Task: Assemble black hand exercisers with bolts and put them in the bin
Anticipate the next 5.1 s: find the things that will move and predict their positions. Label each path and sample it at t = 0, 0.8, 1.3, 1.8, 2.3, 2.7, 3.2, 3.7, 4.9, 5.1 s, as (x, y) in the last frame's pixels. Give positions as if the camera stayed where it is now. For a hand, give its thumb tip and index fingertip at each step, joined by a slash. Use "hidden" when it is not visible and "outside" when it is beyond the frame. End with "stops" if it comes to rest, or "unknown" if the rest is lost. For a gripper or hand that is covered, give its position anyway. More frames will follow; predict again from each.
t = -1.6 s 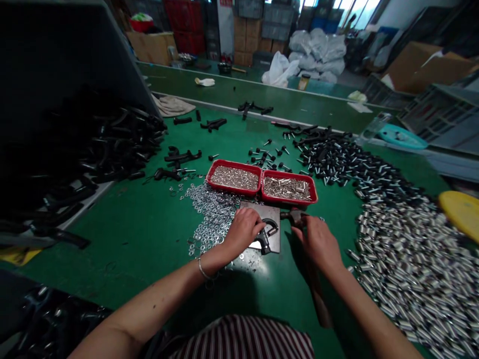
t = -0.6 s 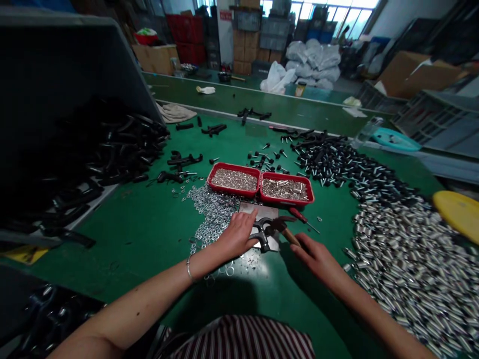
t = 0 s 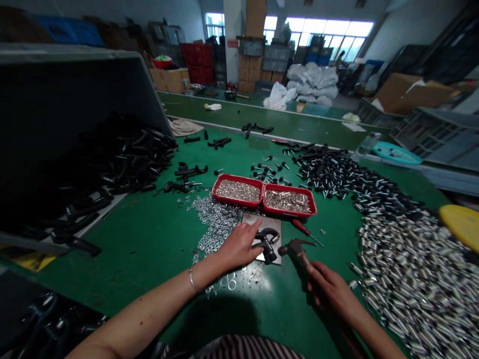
wooden-handled claw hammer: (317, 281) (308, 289) stops
red-handled screwdriver: (305, 231) (310, 219) (274, 218) (269, 208) (277, 218) (269, 209) (304, 226) hidden (316, 235) (316, 235)
black hand exerciser: (265, 243) (257, 239) stops
left hand: (263, 248)/(263, 220) (254, 242)/(254, 227) (253, 241)/(252, 227) (253, 241)/(252, 227) (253, 242)/(252, 226) (253, 241)/(252, 226) (242, 210)/(245, 205) (230, 189)/(230, 190) (217, 225)/(216, 223) (219, 224)/(220, 222)
right hand: (310, 263)/(305, 273) (300, 225)/(303, 224) (270, 218)/(272, 219) (268, 203)/(266, 211) (272, 220)/(273, 220) (266, 211)/(267, 215) (304, 230)/(309, 232) (249, 194)/(250, 197) (272, 238)/(273, 238) (265, 231)/(268, 233)

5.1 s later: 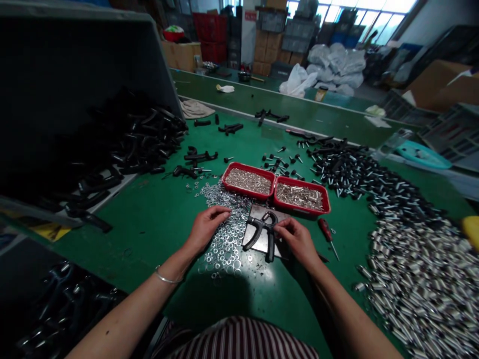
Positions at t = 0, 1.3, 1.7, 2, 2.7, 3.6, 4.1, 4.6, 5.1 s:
wooden-handled claw hammer: (316, 291) (316, 291) (316, 291) (316, 291) (316, 291) (316, 291) (327, 269) (295, 249) (306, 253)
left hand: (229, 214)/(230, 212) (265, 232)/(266, 222) (254, 229)/(254, 221) (253, 229)/(251, 220) (246, 179)/(248, 180) (241, 180)/(240, 179) (243, 206)/(245, 203) (244, 211)/(244, 211) (259, 211)/(261, 212)
right hand: (276, 226)/(278, 228) (285, 228)/(282, 226) (281, 227)/(278, 226) (275, 222)/(274, 224) (269, 225)/(269, 228) (279, 232)/(278, 227) (321, 276)/(315, 276) (288, 249)/(291, 256) (300, 246)/(296, 256)

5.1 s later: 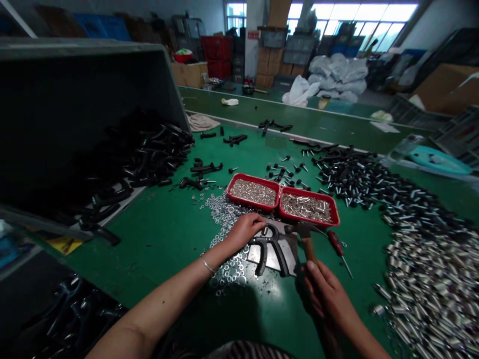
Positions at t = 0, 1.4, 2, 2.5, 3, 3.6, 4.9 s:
wooden-handled claw hammer: (314, 269) (299, 239) (320, 277) (324, 295) (328, 295) stops
black hand exerciser: (270, 246) (271, 246) (213, 232) (176, 241) stops
silver coil spring: hidden hidden hidden hidden (379, 245) (310, 245) (292, 238)
left hand: (264, 222)/(265, 223) (264, 245)/(265, 242) (204, 239)/(203, 237) (207, 210)/(208, 209) unknown
right hand: (307, 262)/(304, 271) (291, 239)/(294, 246) (314, 283)/(315, 269) (315, 280)/(308, 269) (373, 250)/(375, 252) (316, 246)/(308, 239) (292, 244)/(291, 236)

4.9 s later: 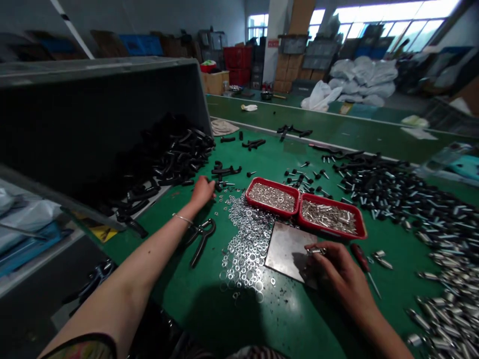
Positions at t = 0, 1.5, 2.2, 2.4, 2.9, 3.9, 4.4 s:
black exerciser lever handle: (210, 184) (247, 241) (287, 262) (286, 264) (284, 264) (288, 268) (282, 260)
silver coil spring: (317, 250) (248, 218) (286, 240) (284, 239) (286, 238) (285, 235) (279, 240)
black-knobbed adjustment bolt: hidden (270, 297) (297, 258) (297, 257) (297, 259) (298, 262) (295, 262)
left hand: (219, 186)/(218, 186) (259, 229)/(259, 232) (296, 245)/(293, 246) (295, 245)/(293, 246) (296, 241)/(296, 248) (296, 239)/(295, 246) (290, 247)/(288, 251)
right hand: (318, 256)/(315, 248) (277, 292)/(274, 290) (303, 257)/(295, 255) (301, 262)/(300, 259) (324, 269)/(314, 252) (319, 272)/(316, 263) (301, 265)/(299, 270)

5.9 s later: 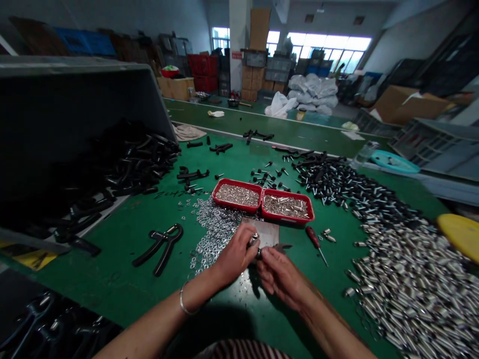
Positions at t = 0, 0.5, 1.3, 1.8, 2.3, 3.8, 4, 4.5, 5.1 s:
wooden-handled claw hammer: (305, 283) (307, 288) (309, 291) (309, 290) (306, 262) (312, 265) stops
black exerciser lever handle: (254, 262) (260, 241) (260, 241) (260, 241) (259, 243) (263, 256) (266, 252) (262, 257) (269, 284)
black hooked exerciser handle: (194, 176) (194, 176) (194, 176) (194, 176) (194, 176) (194, 176) (195, 172) (199, 175) (247, 260)
silver coil spring: (253, 239) (270, 236) (270, 236) (270, 236) (270, 236) (275, 242) (281, 232) (267, 232) (269, 244)
left hand: (257, 240)/(260, 238) (277, 214)/(277, 216) (275, 201)/(274, 202) (262, 228)/(259, 231) (266, 231)/(263, 232) (244, 233)/(245, 213) (200, 177)/(206, 173) (206, 178)/(206, 171) (260, 242)/(260, 253)
right hand: (262, 251)/(261, 259) (305, 290)/(302, 284) (305, 280)/(305, 282) (305, 276)/(297, 284) (302, 263)/(303, 271) (271, 241)/(269, 239) (278, 233)/(273, 236) (267, 230)/(266, 239) (269, 249)/(269, 253)

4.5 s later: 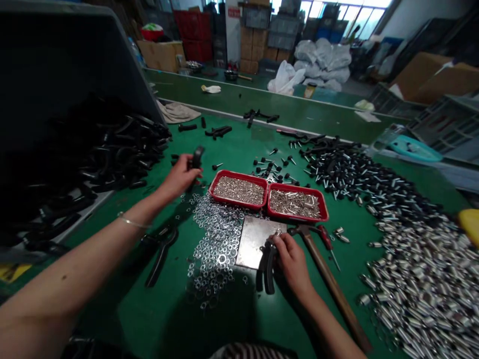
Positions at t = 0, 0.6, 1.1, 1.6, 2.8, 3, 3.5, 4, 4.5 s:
black exerciser lever handle: (270, 267) (280, 305) (285, 301) (269, 297) (263, 272) stops
black hooked exerciser handle: (194, 168) (253, 273) (261, 271) (266, 268) (261, 247) (261, 247) (268, 249) stops
silver coil spring: (275, 236) (278, 254) (283, 253) (287, 260) (278, 248) stops
left hand: (202, 172)/(201, 164) (271, 257)/(270, 266) (278, 261)/(274, 264) (279, 279)/(266, 256) (284, 200)/(283, 202) (284, 198)/(284, 200) (273, 247)/(272, 249) (273, 247)/(270, 250) (279, 260)/(274, 257)
right hand: (276, 238)/(275, 246) (281, 264)/(280, 267) (286, 265)/(284, 264) (282, 268)/(275, 272) (293, 205)/(295, 208) (301, 198)/(301, 197) (293, 244)/(291, 247) (290, 241)/(286, 242) (316, 259)/(322, 256)

